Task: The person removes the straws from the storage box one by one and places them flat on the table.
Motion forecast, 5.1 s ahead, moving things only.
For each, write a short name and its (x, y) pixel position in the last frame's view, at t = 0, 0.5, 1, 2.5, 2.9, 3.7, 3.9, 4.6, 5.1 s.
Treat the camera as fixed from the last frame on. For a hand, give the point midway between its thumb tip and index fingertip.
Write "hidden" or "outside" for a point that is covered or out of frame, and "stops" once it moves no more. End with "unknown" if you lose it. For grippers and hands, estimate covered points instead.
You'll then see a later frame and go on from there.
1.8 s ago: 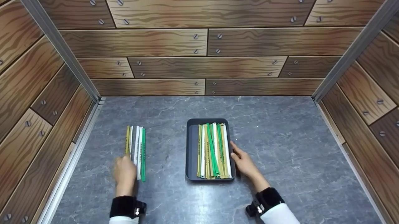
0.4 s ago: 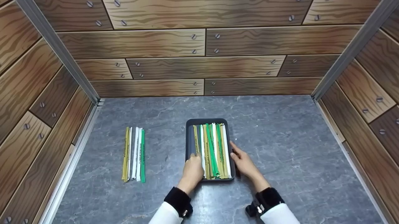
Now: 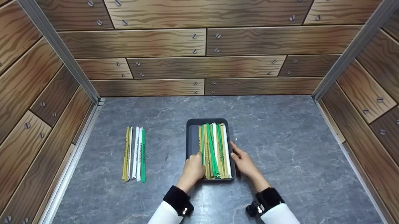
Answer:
gold wrapped straw: (200, 149) (197, 144) (170, 141) (131, 152) stops
left hand: (206, 161) (201, 157) (176, 155) (143, 161) (176, 152) (204, 160) stops

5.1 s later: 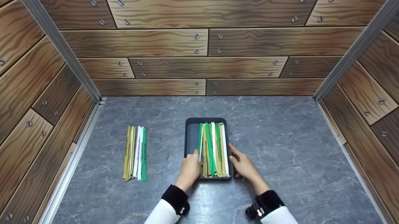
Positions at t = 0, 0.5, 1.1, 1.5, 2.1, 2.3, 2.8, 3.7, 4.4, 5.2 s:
green wrapped straw: (199, 147) (200, 148) (179, 136) (150, 144) (136, 151) stops
white wrapped straw: (201, 150) (201, 150) (201, 150) (201, 150) (201, 150) (201, 150) (201, 150) (200, 150) (200, 149) (198, 140)
left hand: (206, 159) (204, 159) (186, 150) (158, 155) (142, 158) (142, 158) (182, 156) (205, 161) (204, 165) (202, 158)

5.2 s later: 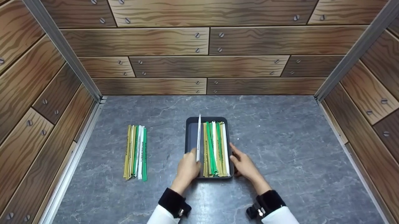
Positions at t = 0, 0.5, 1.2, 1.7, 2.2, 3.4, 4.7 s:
white wrapped straw: (199, 139) (169, 132) (151, 148) (148, 149) stops
gold wrapped straw: (206, 150) (206, 150) (206, 150) (206, 150) (206, 150) (202, 148) (173, 135)
left hand: (203, 157) (174, 152) (155, 160) (153, 162) (186, 153) (209, 164) (181, 151)

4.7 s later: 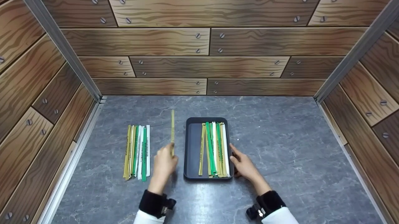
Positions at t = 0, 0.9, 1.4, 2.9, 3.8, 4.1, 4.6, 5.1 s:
gold wrapped straw: (173, 135) (141, 149) stops
gold wrapped straw: (202, 150) (202, 150) (202, 150) (202, 149) (196, 139) (184, 132) (159, 143) (150, 150)
left hand: (181, 151) (148, 161) (148, 163) (207, 163) (202, 157) (190, 152) (166, 158) (157, 162)

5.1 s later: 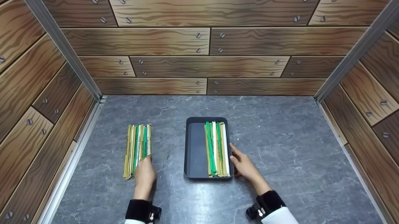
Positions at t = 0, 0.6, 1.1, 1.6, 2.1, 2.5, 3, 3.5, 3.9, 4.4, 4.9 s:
gold wrapped straw: hidden hidden hidden hidden (223, 149) (223, 149) (223, 149) (222, 148) (222, 148) (221, 147) (227, 136)
left hand: (157, 162) (157, 162) (183, 151) (190, 144) (192, 148) stops
right hand: (235, 152) (235, 151) (236, 152) (236, 152) (235, 151) (235, 151) (234, 151) (225, 160) (227, 164) (224, 160) (233, 151)

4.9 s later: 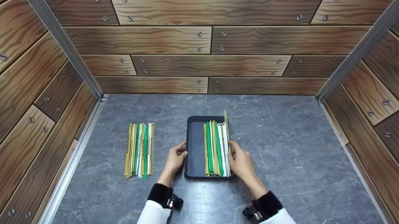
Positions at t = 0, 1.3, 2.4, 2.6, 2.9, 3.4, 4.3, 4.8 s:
gold wrapped straw: (228, 135) (267, 147) stops
green wrapped straw: (219, 147) (219, 147) (217, 146) (217, 146) (218, 146) (220, 145) (255, 136) (263, 148)
right hand: (234, 150) (262, 151) (224, 162) (224, 161) (225, 161) (226, 155) (260, 152) (268, 160)

